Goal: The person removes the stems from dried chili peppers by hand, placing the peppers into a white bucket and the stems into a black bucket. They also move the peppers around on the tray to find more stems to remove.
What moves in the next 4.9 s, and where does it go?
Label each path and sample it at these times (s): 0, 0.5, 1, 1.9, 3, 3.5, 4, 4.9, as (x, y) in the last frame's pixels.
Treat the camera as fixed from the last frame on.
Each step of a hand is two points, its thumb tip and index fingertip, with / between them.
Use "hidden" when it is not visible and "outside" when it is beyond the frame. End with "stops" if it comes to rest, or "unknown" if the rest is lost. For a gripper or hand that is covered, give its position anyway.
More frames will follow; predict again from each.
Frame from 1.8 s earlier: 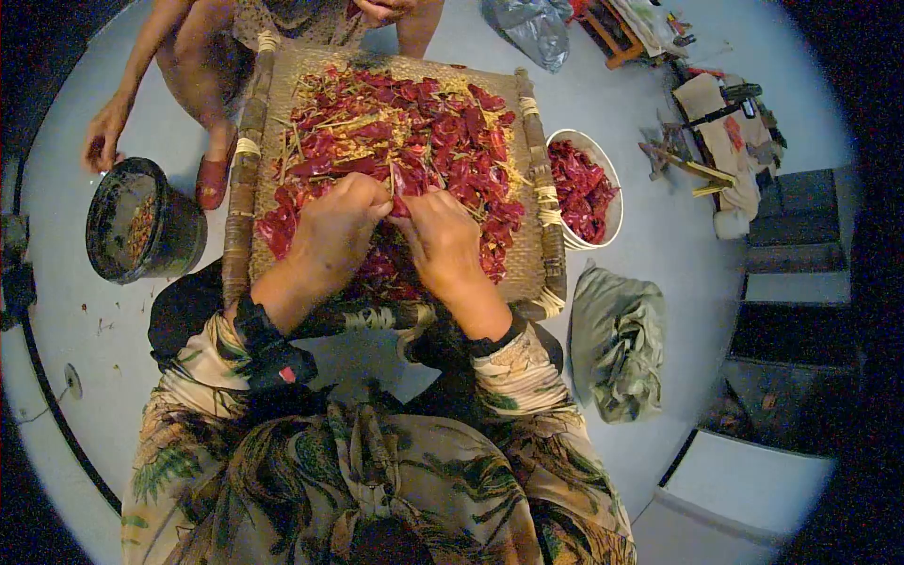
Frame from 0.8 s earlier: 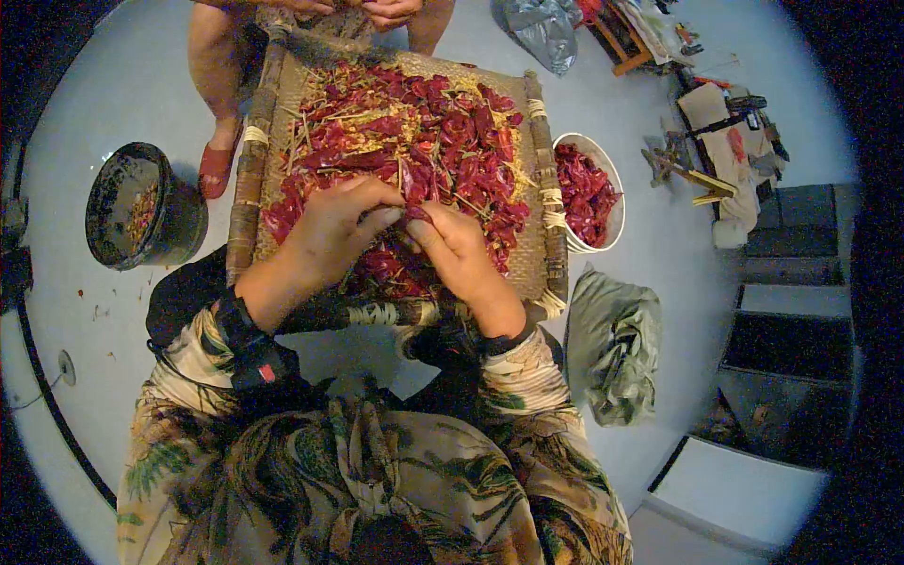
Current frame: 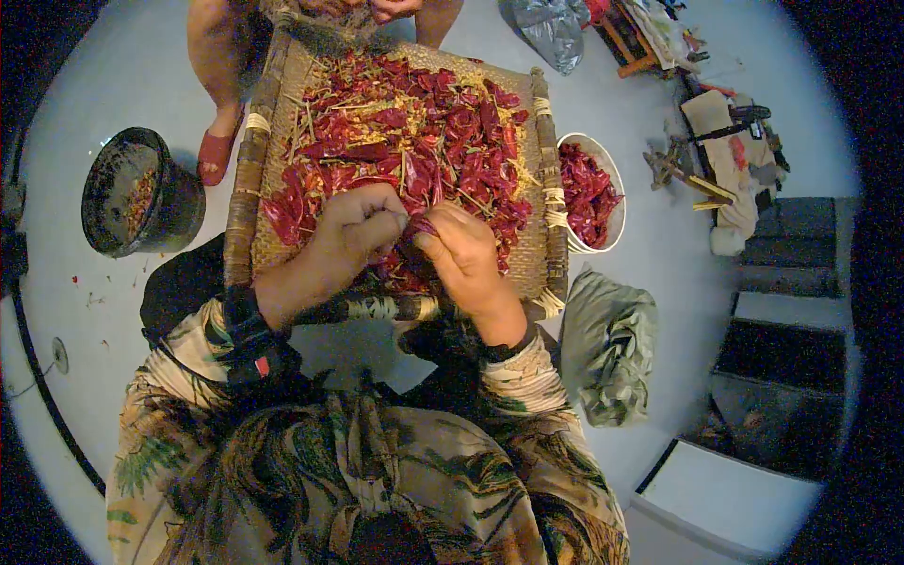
dried red chili pepper: (421, 226) (433, 212) (436, 206) (447, 196) (449, 203) (431, 208) (447, 202) (419, 206)
chili stem: (407, 218) (408, 200) (268, 120) hidden hidden hidden hidden hidden
left hand: (404, 220)/(398, 230) (397, 202)/(396, 211) (247, 116)/(260, 127) (114, 128)/(126, 132) (416, 213)/(423, 197) (409, 219)/(403, 210) (415, 196)/(412, 201) (412, 204)/(408, 211)
right hand: (416, 238)/(427, 234) (418, 223)/(425, 203) (431, 217)/(436, 193) (442, 210)/(448, 187) (447, 216)/(443, 188) (430, 223)/(425, 196) (443, 208)/(437, 182) (436, 207)/(422, 177)

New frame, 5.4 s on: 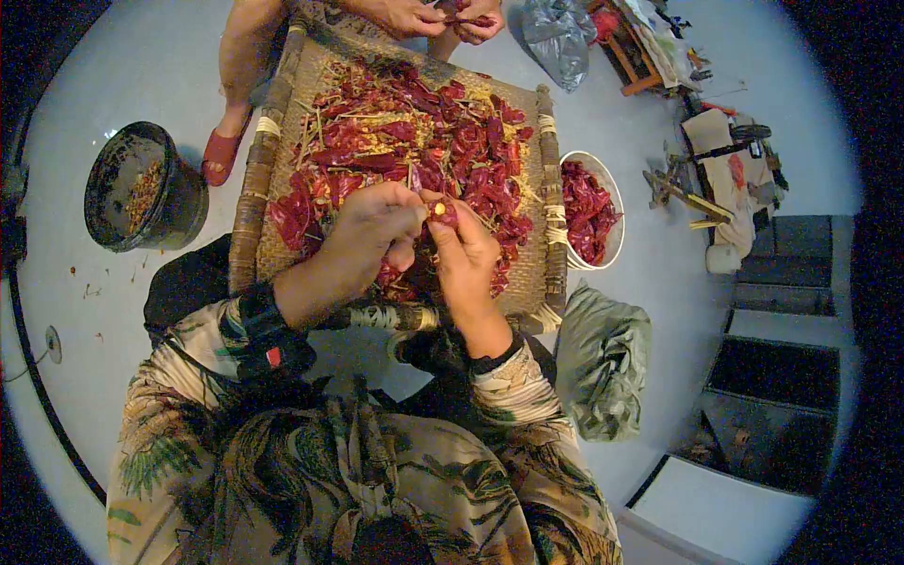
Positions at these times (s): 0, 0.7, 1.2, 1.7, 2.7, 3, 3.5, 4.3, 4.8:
dried red chili pepper: (445, 215) (449, 201) (490, 190) hidden hidden hidden hidden hidden hidden
dried red chili pepper: hidden hidden hidden hidden (446, 205) (440, 212) (430, 203) (426, 211) (481, 179)
chili stem: (425, 206) (416, 182) (409, 198) hidden hidden hidden hidden hidden hidden
chili stem: hidden hidden hidden hidden (440, 178) (425, 187) (416, 188) (409, 201) (356, 133)
left hand: (420, 210)/(419, 218) (406, 184)/(408, 177) (402, 184)/(409, 188) (396, 190)/(408, 187) (424, 195)/(424, 172) (423, 194)/(420, 185) (412, 186)/(402, 187) (396, 186)/(402, 195) (341, 127)/(351, 132)
right hand: (434, 218)/(430, 198) (441, 206)/(433, 195) (478, 199)/(484, 167) (600, 200)/(582, 193) (451, 194)/(457, 190) (438, 205)/(442, 194) (414, 211)/(419, 202) (419, 223)/(416, 206) (475, 190)/(472, 178)

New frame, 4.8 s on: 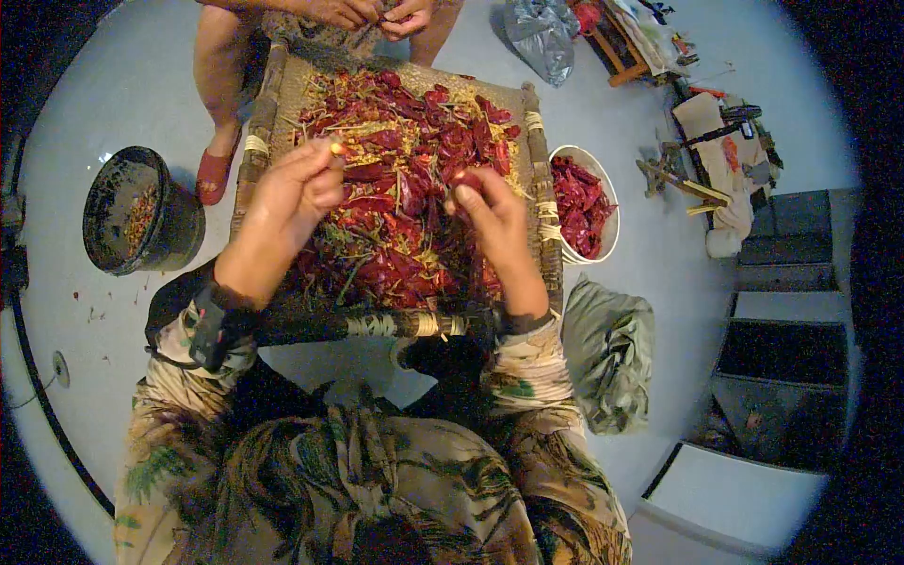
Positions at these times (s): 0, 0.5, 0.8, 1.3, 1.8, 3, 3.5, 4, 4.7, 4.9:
dried red chili pepper: (465, 182) (434, 186) (436, 196) (443, 219) (456, 193) (427, 224) (451, 209) (569, 187) hidden hidden
dried red chili pepper: hidden hidden (418, 200) (437, 178) (402, 185) (400, 206) (428, 191) (569, 177) hidden hidden
chili stem: (336, 147) (342, 179) hidden hidden hidden hidden hidden hidden hidden hidden
chili stem: hidden hidden hidden hidden hidden (385, 201) (339, 131) (351, 174) (346, 190) (344, 193)
left hand: (321, 143)/(331, 147) (338, 166)/(354, 156) (361, 177)/(371, 177) (400, 213)/(396, 189) (378, 180)/(370, 176) (379, 179)/(372, 194) (331, 132)/(336, 138) (351, 157)/(358, 153) (359, 166)/(365, 170) (357, 169)/(363, 173)
right hand: (459, 193)/(456, 182) (424, 194)/(437, 176) (417, 211)/(431, 200) (434, 187)/(434, 192) (421, 194)/(425, 186) (415, 238)/(402, 205) (422, 199)/(421, 169) (589, 186)/(577, 176) (435, 234)/(423, 216) (436, 226)/(438, 216)

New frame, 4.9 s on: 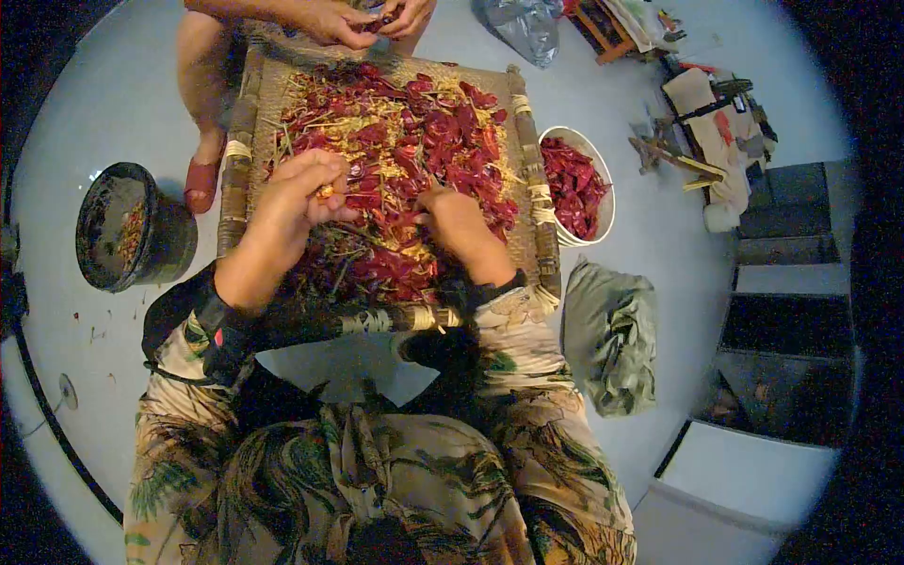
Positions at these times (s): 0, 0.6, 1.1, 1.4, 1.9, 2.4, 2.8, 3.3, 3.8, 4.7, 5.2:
dried red chili pepper: (422, 212) (392, 195) (391, 197) (391, 198) (382, 203) (408, 190) (463, 169) (454, 171) (445, 211) hidden hidden
dried red chili pepper: hidden hidden hidden hidden hidden hidden hidden (437, 188) (416, 184) hidden hidden
chili stem: hidden hidden hidden (375, 183) (370, 197) (341, 172) hidden hidden hidden hidden hidden
left hand: (335, 165)/(343, 169) (376, 185)/(369, 184) (375, 190)/(369, 187) (371, 184)/(365, 183) (364, 185)/(363, 190) (339, 158)/(343, 154) (338, 172)/(344, 176) (368, 181)/(356, 194) (394, 192)/(379, 198) (381, 183)/(368, 199) (379, 188)/(362, 201)
right hand: (426, 217)/(427, 206) (398, 210)/(403, 201) (377, 210)/(370, 208) (375, 209)/(368, 208) (373, 216)/(369, 210) (392, 197)/(396, 186) (463, 175)/(474, 168) (444, 171)/(449, 178) (431, 167)/(424, 168) (517, 152)/(508, 151) (453, 186)/(460, 177)

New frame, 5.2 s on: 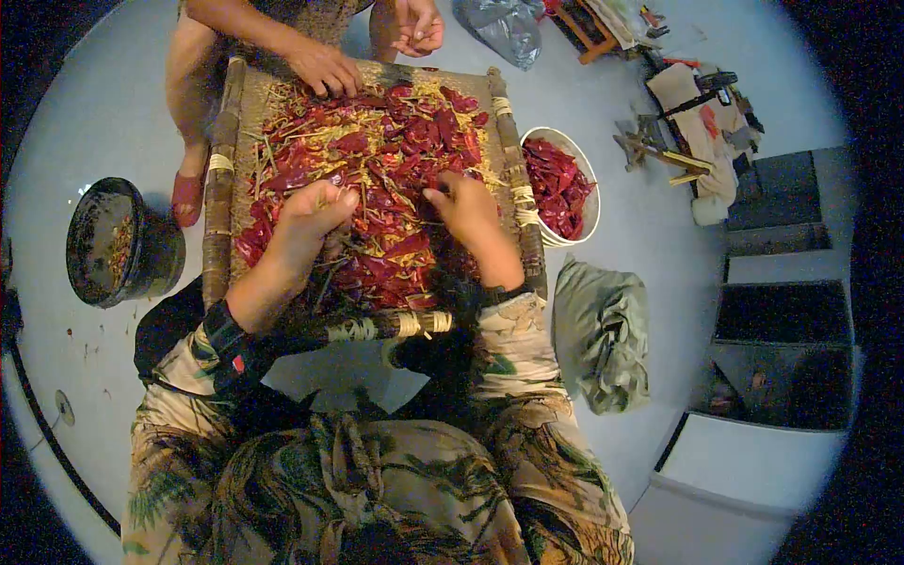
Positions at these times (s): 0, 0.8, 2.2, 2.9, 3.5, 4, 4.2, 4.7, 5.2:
dried red chili pepper: (435, 185) (381, 192) (365, 202) (364, 208) (365, 207) (355, 207) (358, 203) (388, 184) (397, 181)
left hand: (356, 198)/(341, 211) (363, 208)/(354, 210) (351, 204)/(346, 198) (348, 196)/(348, 212) (350, 210)/(345, 216) (340, 206)/(337, 212) (338, 207)/(334, 214) (196, 161)/(206, 168) (91, 242)/(88, 238)
right hand: (434, 193)/(441, 183) (395, 176)/(383, 183) (371, 205)/(371, 212) (369, 216)/(362, 218) (371, 219)/(372, 215) (364, 217)/(365, 211) (365, 214)/(363, 207) (390, 190)/(381, 187) (394, 177)/(387, 183)

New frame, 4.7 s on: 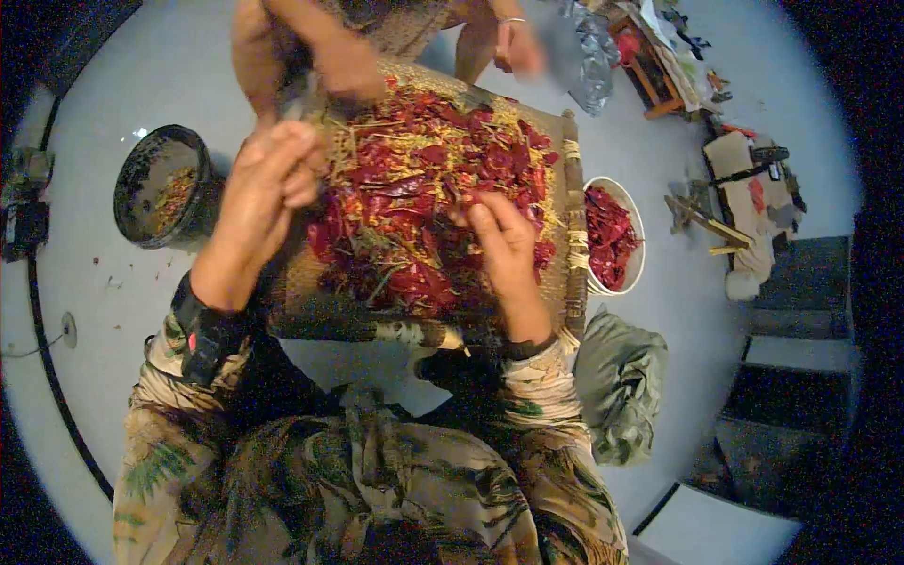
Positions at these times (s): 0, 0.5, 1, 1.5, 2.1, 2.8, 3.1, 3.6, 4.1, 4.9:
dried red chili pepper: (473, 202) (479, 201) (476, 218) (480, 206) (472, 209) (462, 220) (461, 217) (462, 229) (467, 219) hidden
dried red chili pepper: hidden hidden hidden (398, 177) (444, 231) (440, 230) (445, 241) (446, 228) (451, 232) hidden
chili stem: hidden hidden hidden hidden hidden hidden hidden (432, 217) (401, 171) hidden
left hand: (308, 132)/(315, 141) (147, 181)/(144, 177) (363, 169)/(357, 153) (385, 181)/(375, 166) (432, 218)/(429, 202) (429, 212)/(423, 202) (434, 213)/(425, 206) (425, 211)/(419, 211) (394, 172)/(393, 171) (378, 157)/(388, 150)
right hand: (474, 209)/(465, 204) (478, 197)/(469, 201) (477, 195)/(468, 205) (466, 199)/(464, 196) (449, 212)/(450, 199) (438, 225)/(438, 216) (442, 222)/(435, 213) (441, 231)/(441, 218) (446, 223)/(445, 216) (607, 209)/(591, 198)

